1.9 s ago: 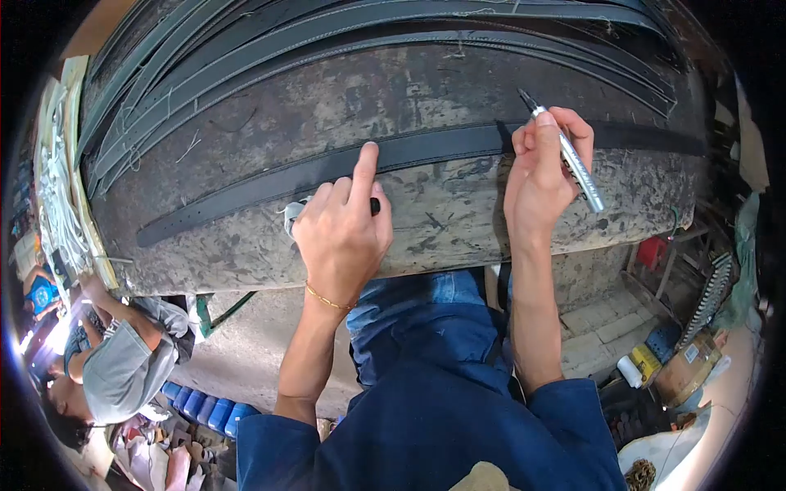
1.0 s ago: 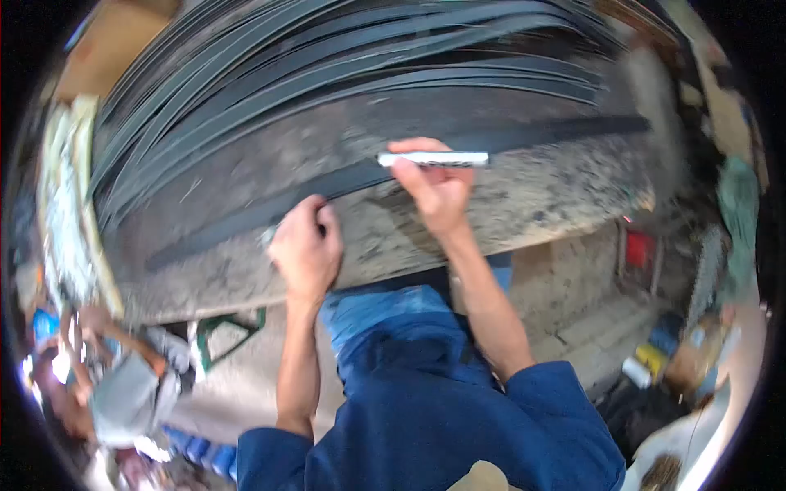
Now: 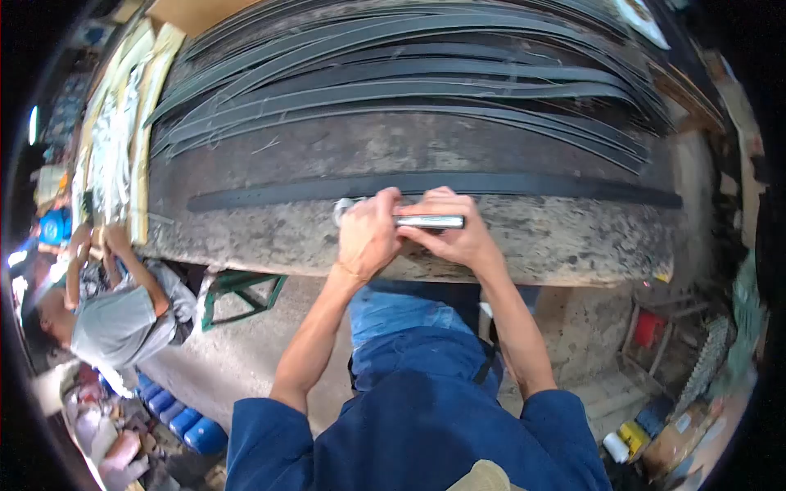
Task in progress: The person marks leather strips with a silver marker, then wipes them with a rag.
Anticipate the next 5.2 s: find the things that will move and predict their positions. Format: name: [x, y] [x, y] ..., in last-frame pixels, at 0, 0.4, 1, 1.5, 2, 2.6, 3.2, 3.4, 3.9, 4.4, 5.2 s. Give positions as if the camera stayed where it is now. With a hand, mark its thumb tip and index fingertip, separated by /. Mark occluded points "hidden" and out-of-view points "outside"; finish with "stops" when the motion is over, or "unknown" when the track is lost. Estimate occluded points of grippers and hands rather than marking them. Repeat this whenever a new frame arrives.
silver marker pen: [427, 221] [421, 208] [397, 170] [363, 163] [359, 181] [367, 214] [386, 242] [372, 199] [384, 183] [385, 177] [382, 174]
black leather belt strip: [424, 183] [424, 183] [475, 156] [480, 147] [482, 158] [468, 170] [408, 170] [433, 170] [500, 173] stops
gray rag: [343, 210] [346, 209] [304, 193] hidden hidden hidden [310, 242] [291, 212] [316, 152] [321, 154] [327, 151]
stool with worn brown seat: hidden hidden [458, 268] [458, 268] [458, 268] [458, 268] [458, 268] [458, 268] [451, 267] [453, 280] [464, 291]
left hand: [399, 218]/[393, 197] [396, 212]/[395, 187] [361, 186]/[361, 169] [334, 176]/[339, 160] [330, 192]/[337, 172] [334, 225]/[346, 195] [370, 236]/[352, 238] [357, 196]/[338, 191] [367, 161]/[357, 146] [364, 163]/[360, 148] [359, 161]/[359, 145]
right hand: [404, 232]/[402, 214] [406, 229]/[406, 204] [557, 193]/[551, 169] [617, 180]/[622, 165] [645, 194]/[646, 184] [627, 215]/[629, 201] [561, 202]/[562, 198] [566, 207]/[568, 200] [452, 281]/[450, 275] [438, 337]/[423, 322] [439, 332]/[439, 323]

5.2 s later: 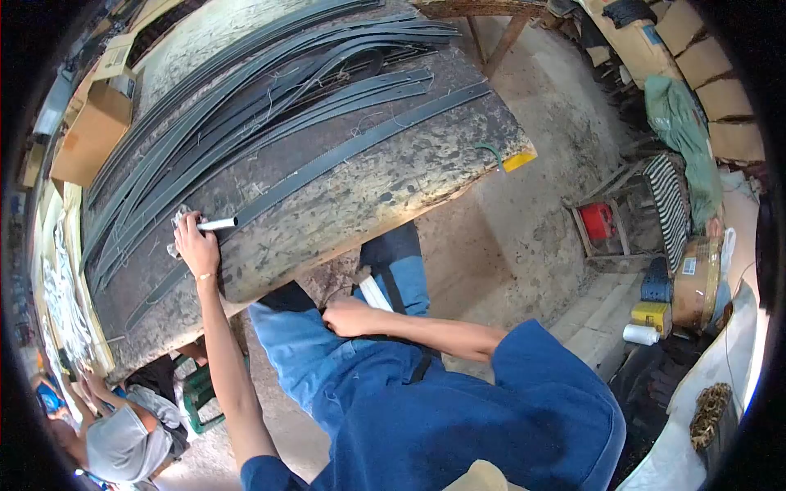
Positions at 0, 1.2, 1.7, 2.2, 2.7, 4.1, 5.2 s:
silver marker pen: [216, 225] [317, 175] [271, 129] [275, 158] stops
gray rag: [179, 228] [239, 202] [220, 195] [249, 191] [504, 193] [155, 312] [136, 330]
curved green incense coil piece: [490, 150] [490, 150] [502, 163] [492, 208] [519, 280] [266, 203] [108, 313]
left hand: [202, 225]/[197, 214] [291, 192]/[287, 181] [267, 151]/[241, 138] [264, 209]/[257, 202] [486, 178]/[491, 174] [153, 318]/[149, 320] [130, 332]/[126, 335]
right hand: [333, 326]/[332, 319] [522, 153]/[517, 147] [504, 174]/[502, 171] [487, 219]/[492, 218] [520, 291]/[520, 290] [275, 220]/[279, 218] [111, 309]/[114, 307]

